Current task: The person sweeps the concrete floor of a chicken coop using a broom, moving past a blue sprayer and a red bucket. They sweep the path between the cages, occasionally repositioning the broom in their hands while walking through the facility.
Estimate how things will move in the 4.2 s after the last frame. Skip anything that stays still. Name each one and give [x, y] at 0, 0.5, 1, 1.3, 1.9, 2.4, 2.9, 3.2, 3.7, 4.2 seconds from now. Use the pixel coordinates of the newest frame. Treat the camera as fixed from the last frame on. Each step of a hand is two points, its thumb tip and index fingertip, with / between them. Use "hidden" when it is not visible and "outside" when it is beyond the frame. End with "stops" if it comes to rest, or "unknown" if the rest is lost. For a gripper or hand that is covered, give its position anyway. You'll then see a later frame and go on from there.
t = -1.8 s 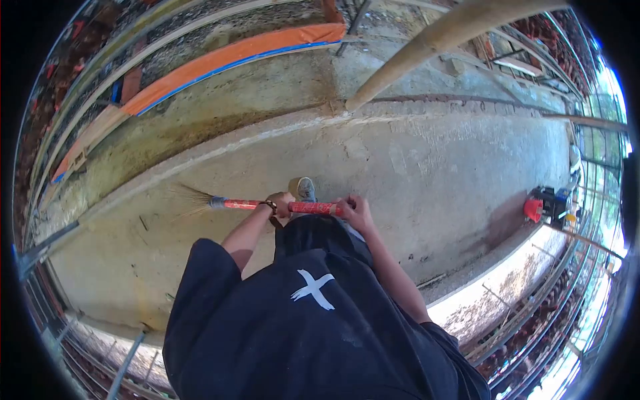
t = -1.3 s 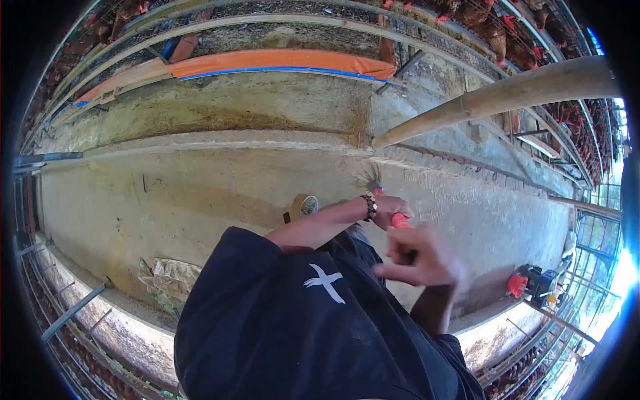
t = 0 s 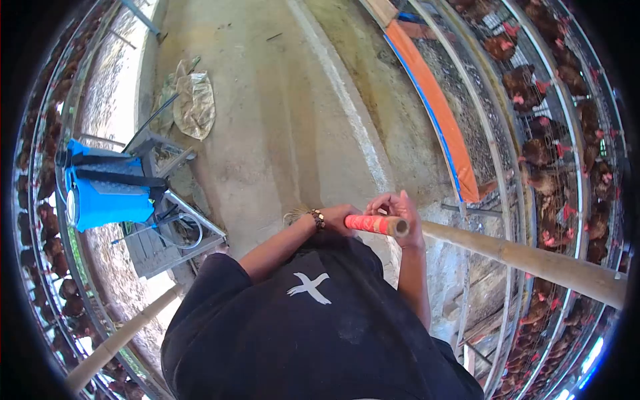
stick broom with red patterned handle: [355, 222] [316, 196] [341, 183] [344, 195] [340, 240] [308, 214] [297, 115] [290, 168] [258, 100] [219, 121]
left hand: [353, 233]/[355, 227] [324, 205]/[327, 194] [353, 183]/[341, 180] [354, 192]/[344, 191] [361, 240]/[358, 228] [350, 192]/[343, 189] [330, 115]/[320, 119] [338, 115]/[328, 120] [264, 107]/[256, 106] [246, 81]/[238, 91]
right hand: [398, 198]/[377, 212] [398, 102]/[361, 101] [408, 47]/[380, 45] [379, 56]/[357, 62] [319, 222]/[327, 230] [313, 202]/[318, 206] [294, 119]/[296, 121] [293, 165]/[295, 169] [264, 99]/[267, 102] [227, 123]/[231, 126]

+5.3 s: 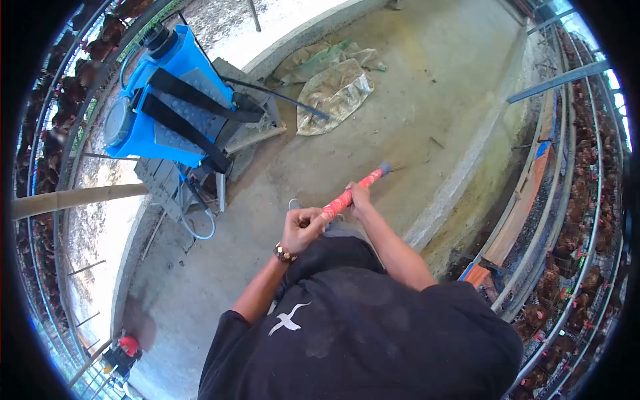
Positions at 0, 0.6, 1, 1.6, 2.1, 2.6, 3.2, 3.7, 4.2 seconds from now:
stick broom with red patterned handle: [352, 194] [370, 153] [433, 104] [443, 80] [419, 54] [459, 33] [464, 23] [454, 19] outside
left hand: [329, 218]/[320, 232] [414, 172]/[404, 176] [492, 124]/[480, 123] [453, 69]/[447, 73] [472, 60]/[464, 62] [491, 33]/[486, 36] [490, 24]/[484, 23] outside/[458, 1] outside
right hand: [345, 186]/[348, 187] [364, 158]/[365, 160] [417, 111]/[417, 116] [428, 91]/[427, 93] [412, 69]/[409, 70] [444, 48]/[445, 51] [454, 35]/[453, 36] [439, 37]/[439, 39] outside

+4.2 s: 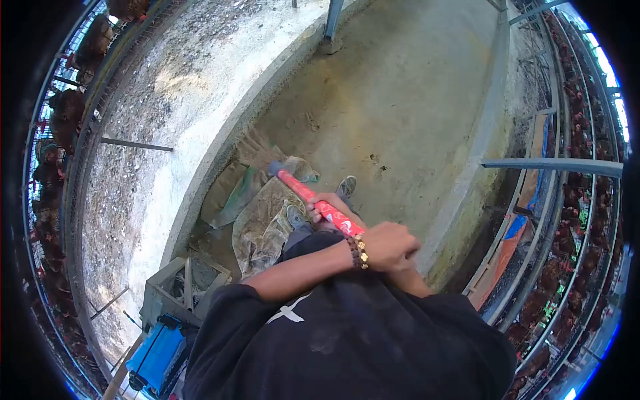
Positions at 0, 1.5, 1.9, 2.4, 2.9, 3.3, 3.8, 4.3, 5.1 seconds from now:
stick broom with red patterned handle: [315, 202] [336, 97] [350, 77] [342, 58] [378, 13] [377, 41] [350, 12] outside outside
left hand: [415, 263]/[406, 252] [421, 103]/[419, 94] [321, 49]/[314, 46] [388, 41]/[382, 42] outside/[409, 4] [377, 20]/[379, 24] [385, 2]/[382, 4] outside outside
right hand: [316, 198]/[318, 202] [334, 116]/[331, 119] [347, 90]/[347, 92] [339, 78]/[339, 81] [364, 35]/[361, 36] [362, 56]/[363, 57] [346, 32]/[342, 30] [345, 14]/[341, 14] [367, 13]/[367, 17]

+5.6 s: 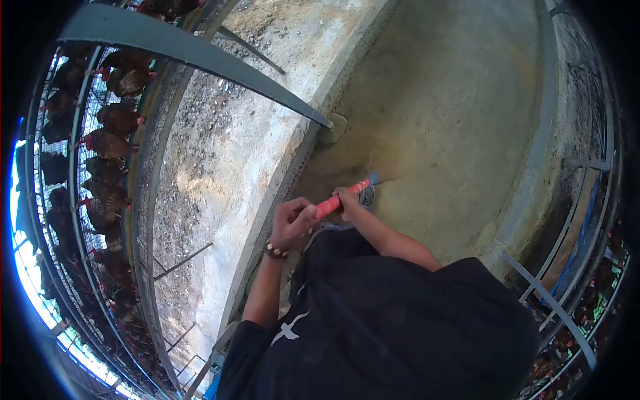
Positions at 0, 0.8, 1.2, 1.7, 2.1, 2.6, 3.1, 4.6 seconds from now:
stick broom with red patterned handle: [342, 197] [330, 188] [329, 192] [332, 189] [417, 175] [372, 215] [426, 189] [418, 139]
left hand: [319, 214]/[319, 219] [351, 220]/[346, 222] [360, 220]/[354, 220] [363, 224]/[357, 220] [260, 203]/[263, 201] [273, 205]/[280, 205] [284, 258]/[285, 257] [285, 171]/[285, 172]
right hand: [332, 193]/[334, 193] [322, 191]/[322, 192] [329, 192]/[331, 190] [331, 187]/[333, 190] [406, 171]/[408, 173] [381, 222]/[383, 221] [420, 197]/[419, 196] [416, 145]/[415, 146]

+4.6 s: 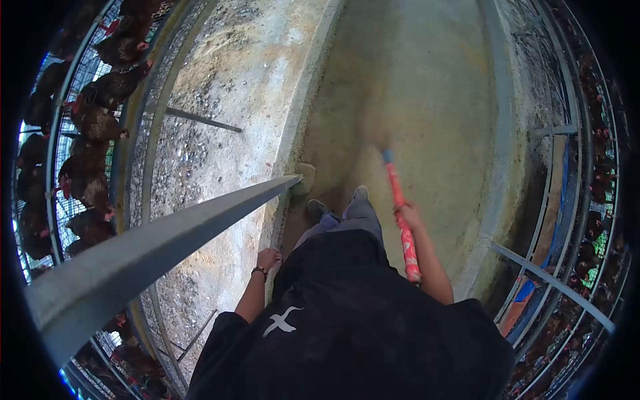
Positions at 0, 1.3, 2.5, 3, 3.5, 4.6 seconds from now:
stick broom with red patterned handle: [398, 200] [441, 118] [396, 72] [413, 62] [407, 17] [391, 18]
left hand: [277, 253]/[277, 253] [314, 221]/[312, 221] [303, 131]/[307, 132] [375, 132]/[376, 136] [373, 135]/[367, 139] [336, 83]/[334, 85]
right hand: [397, 208]/[395, 207] [436, 126]/[441, 115] [401, 75]/[398, 77] [425, 61]/[415, 61] [409, 22]/[409, 23] [398, 18]/[396, 21]

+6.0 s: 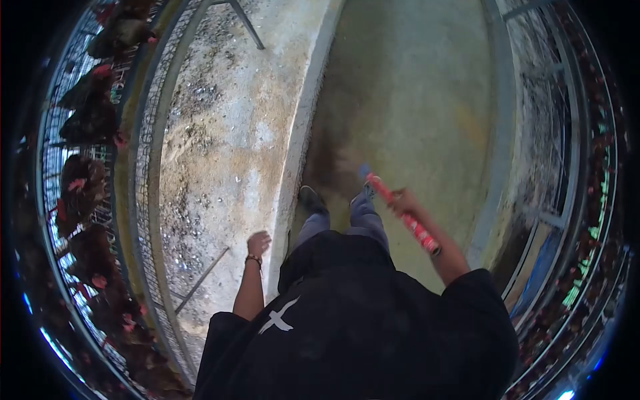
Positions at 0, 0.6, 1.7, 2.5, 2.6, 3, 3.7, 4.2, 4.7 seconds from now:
stick broom with red patterned handle: [390, 198] [362, 249] [416, 289] [442, 273] [435, 264] [447, 210] [422, 169] [478, 117] [404, 87]
left hand: [263, 236]/[268, 233] [276, 225]/[279, 225] [282, 284]/[282, 282] [307, 218]/[309, 218] [311, 210]/[312, 210] [332, 178]/[333, 179] [388, 127]/[385, 129] [275, 169]/[276, 170] [381, 179]/[383, 178]
right hand: [391, 207]/[389, 201] [371, 258]/[371, 245] [410, 293]/[409, 291] [431, 275]/[431, 274] [427, 275]/[427, 270] [443, 218]/[442, 217] [431, 183]/[427, 177] [472, 118]/[473, 120] [415, 88]/[413, 89]

